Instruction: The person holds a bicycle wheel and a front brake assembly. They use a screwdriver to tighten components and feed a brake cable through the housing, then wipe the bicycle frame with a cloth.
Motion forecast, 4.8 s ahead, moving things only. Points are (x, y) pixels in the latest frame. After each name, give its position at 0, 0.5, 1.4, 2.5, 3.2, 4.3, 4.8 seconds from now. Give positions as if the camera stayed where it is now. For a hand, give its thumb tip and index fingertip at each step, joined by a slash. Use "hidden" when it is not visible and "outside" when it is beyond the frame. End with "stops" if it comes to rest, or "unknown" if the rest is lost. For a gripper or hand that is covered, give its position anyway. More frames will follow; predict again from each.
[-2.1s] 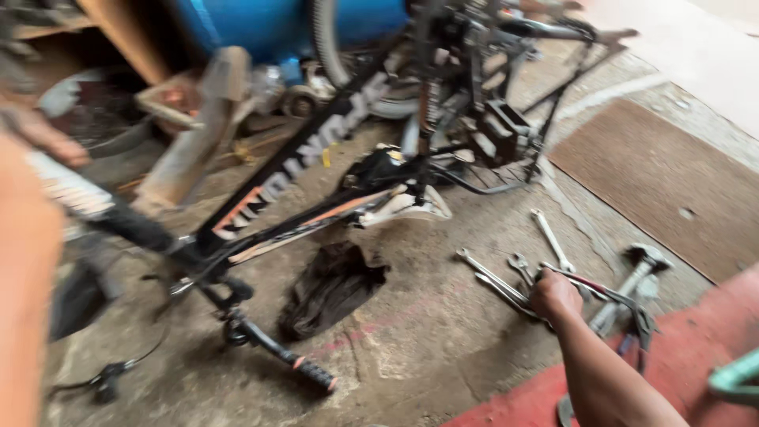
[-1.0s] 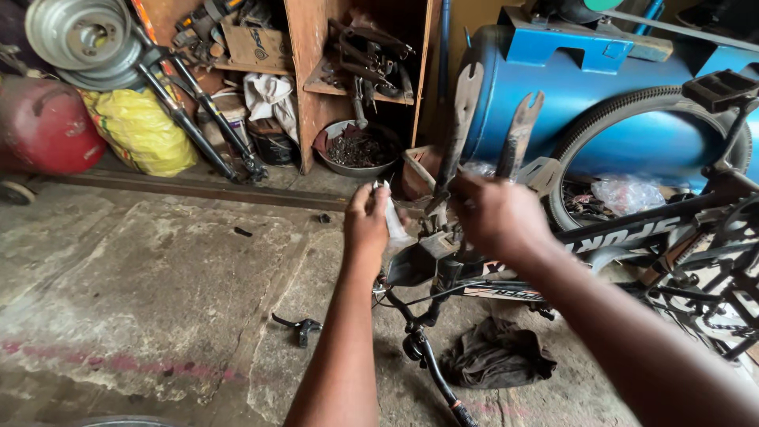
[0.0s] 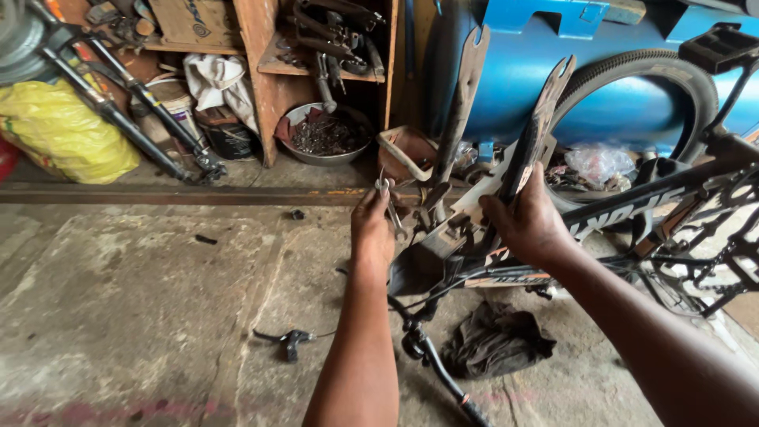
small silver wrench: (390, 209) (385, 198) (399, 224) (401, 233) (397, 209) (395, 236) (387, 215)
black bicycle frame with fork: (593, 223) (582, 221) (577, 228) (566, 233) (564, 234) (556, 233) (555, 238)
left hand: (380, 189)/(388, 184) (382, 194)/(387, 188) (403, 226)/(401, 223) (403, 239)/(385, 236) (369, 205)/(389, 205) (389, 250)/(395, 249) (406, 218)/(397, 221)
right hand: (487, 200)/(510, 173) (483, 203)/(497, 181) (467, 207)/(488, 186) (461, 222)/(457, 220) stops

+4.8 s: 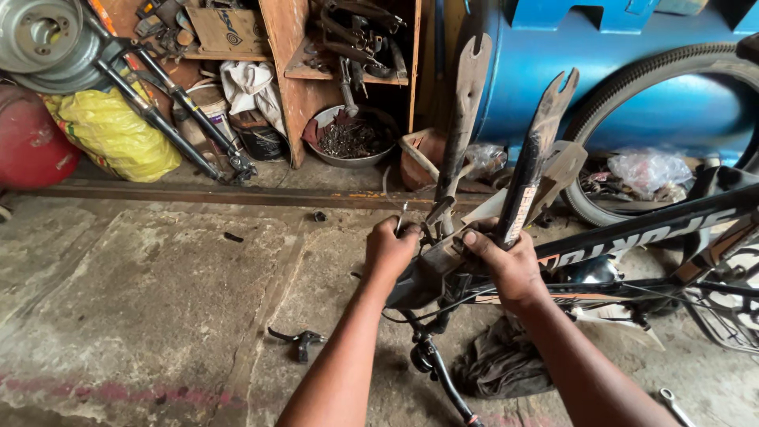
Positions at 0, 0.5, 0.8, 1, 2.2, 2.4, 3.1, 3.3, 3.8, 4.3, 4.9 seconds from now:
small silver wrench: (401, 221) (415, 222) (414, 220) (414, 221) (380, 236) hidden hidden hidden (351, 246) (214, 184) hidden
brake lever with cable: (302, 342) (302, 342) (302, 342) (302, 342) (302, 342) (302, 342) (285, 344) (288, 334) (291, 378) outside hidden
black bicycle frame with fork: (587, 249) (597, 243) (601, 242) (605, 246) (621, 256) (615, 252) (588, 245) (604, 244) (622, 264) (710, 333) (710, 333)
left hand: (420, 224)/(411, 227) (419, 224)/(409, 235) (420, 222)/(415, 231) (418, 213)/(413, 230) (392, 237)/(399, 245) (406, 269)/(411, 266) (421, 275)/(423, 262) (400, 305)/(397, 301) (364, 239)/(369, 241) (210, 112)/(235, 110) unknown
right hand: (470, 237)/(467, 232) (467, 238)/(464, 233) (469, 238)/(466, 232) (470, 238)/(469, 233) (475, 255)/(476, 232) (473, 255)/(473, 238) (477, 250)/(471, 236) (484, 246)/(479, 237) (481, 262)/(478, 239) (479, 315)/(481, 303) outside/(420, 374)

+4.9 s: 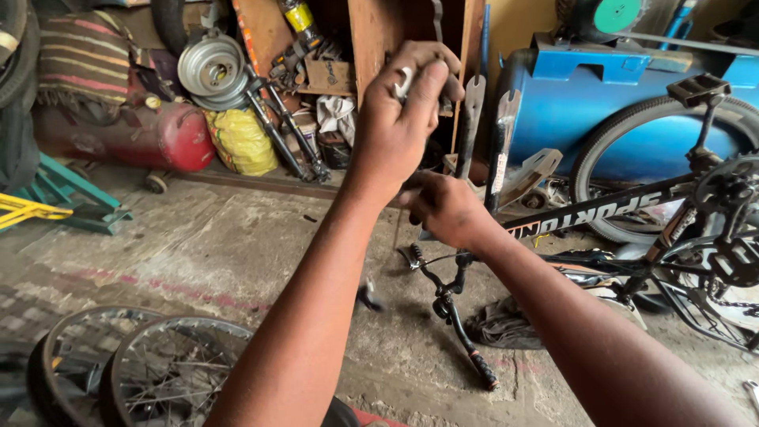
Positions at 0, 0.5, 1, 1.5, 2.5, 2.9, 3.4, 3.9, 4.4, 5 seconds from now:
small silver wrench: (404, 83) hidden hidden hidden hidden hidden hidden hidden (454, 196) (508, 221)
brake lever with cable: (369, 297) (462, 265) (438, 180) (451, 193) (465, 167) (474, 168) (457, 125) (475, 129) (468, 119) (538, 135)
left hand: (436, 65)/(454, 62) (463, 248)/(457, 243) (457, 188)/(449, 177) (468, 206)/(458, 195) (456, 181)/(457, 149) (459, 158)/(449, 165) (467, 133)/(470, 138) (483, 133)/(487, 142) (461, 119)/(470, 132) (556, 146)/(538, 140)
right hand: (405, 198)/(419, 189) (567, 120)/(554, 137) (576, 181)/(589, 200) (477, 198)/(472, 189) (499, 172)/(494, 171) (510, 160)/(502, 162) (484, 173)/(480, 165) (489, 159)/(482, 164) (490, 166)/(484, 176) (603, 139)/(594, 142)

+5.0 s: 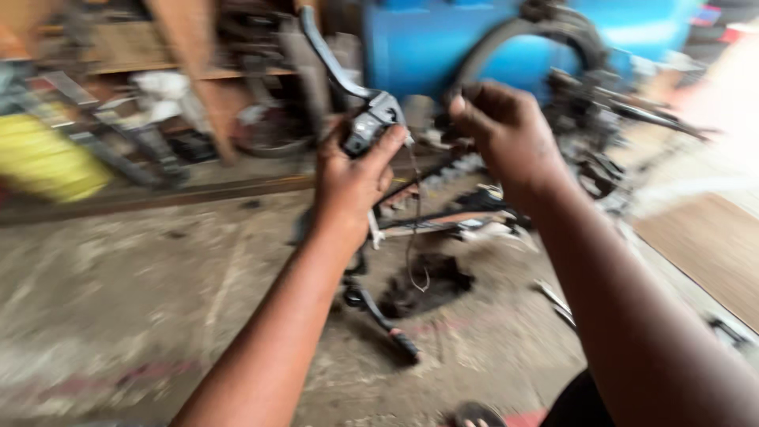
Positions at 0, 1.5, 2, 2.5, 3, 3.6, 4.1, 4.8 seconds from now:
small silver wrench: (375, 230) (510, 243) hidden hidden hidden hidden hidden hidden
brake lever with cable: (374, 116) (525, 155) (396, 134) (354, 123) (332, 111) (301, 112) (341, 104) (532, 161)
long-handled pliers: hidden (658, 295) (517, 130) (470, 150) (481, 164) (467, 164) (680, 348) (680, 348)
left hand: (401, 124)/(381, 118) (539, 160)/(529, 165) (411, 133)/(406, 138) (372, 119)/(381, 144) (347, 108)/(356, 123) (324, 105)/(334, 123) (360, 107)/(362, 114) (556, 165)/(545, 175)
right hand: (452, 102)/(444, 105) (641, 302)/(646, 303) (499, 140)/(497, 126) (431, 168)/(420, 164) (411, 169)/(413, 161) (489, 158)/(437, 134) (451, 205)/(457, 172) (569, 224)/(563, 189)

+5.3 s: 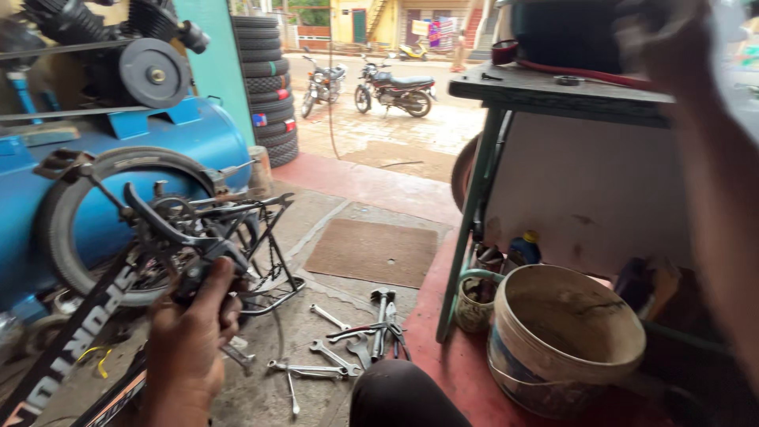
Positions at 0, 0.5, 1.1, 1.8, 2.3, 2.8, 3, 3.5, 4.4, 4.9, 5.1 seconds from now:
small silver wrench: (236, 353) (318, 303) hidden hidden hidden hidden hidden hidden hidden hidden hidden
brake lever with cable: (211, 259) (298, 198) outside outside outside outside outside outside outside outside outside
green-handled screwdriver: hidden hidden (335, 146) outside outside outside outside outside outside outside outside
left hand: (226, 265)/(226, 277) (319, 206)/(318, 218) (38, 314)/(46, 319) outside unknown

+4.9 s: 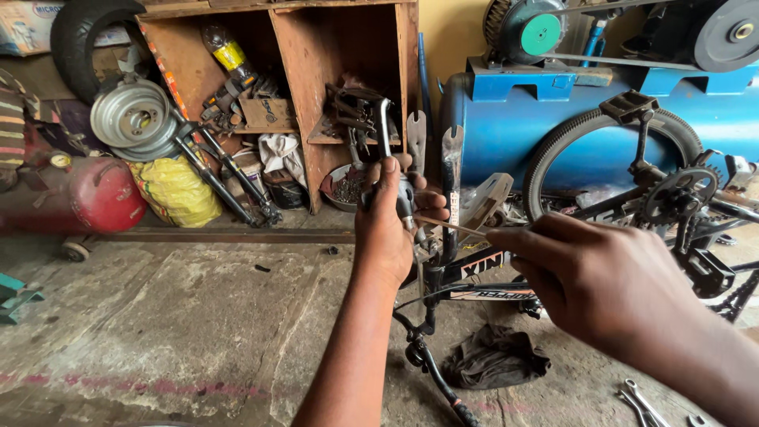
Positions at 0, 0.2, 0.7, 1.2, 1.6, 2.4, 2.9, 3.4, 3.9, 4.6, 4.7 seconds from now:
brake lever with cable: (398, 196) (402, 193) (370, 189) (380, 191) (387, 197) (445, 222) (409, 206) (438, 213) (445, 216) (465, 221) (474, 219)
green-handled screwdriver: (484, 235) (490, 243) (507, 253) (487, 256) (477, 259) (497, 227) (484, 231) (498, 231) (501, 232) (519, 216) (526, 213)
left hand: (387, 160)/(408, 160) (395, 163)/(413, 146) (340, 161)/(371, 160) (356, 162)/(382, 164) (379, 163)/(405, 170) (469, 218)/(483, 234) (379, 181)/(409, 179) (431, 194)/(444, 181) (412, 192)/(443, 175) (453, 203)/(464, 177) (470, 211)/(472, 177)
right hand: (510, 262)/(486, 232) (516, 272)/(496, 245) (532, 294)/(516, 261) (512, 286)/(490, 250) (494, 306)/(478, 258) (538, 224)/(502, 225) (446, 249)/(445, 250) (468, 256)/(463, 269) (479, 261)/(472, 249) (497, 248)/(497, 246) (500, 243)/(500, 243)

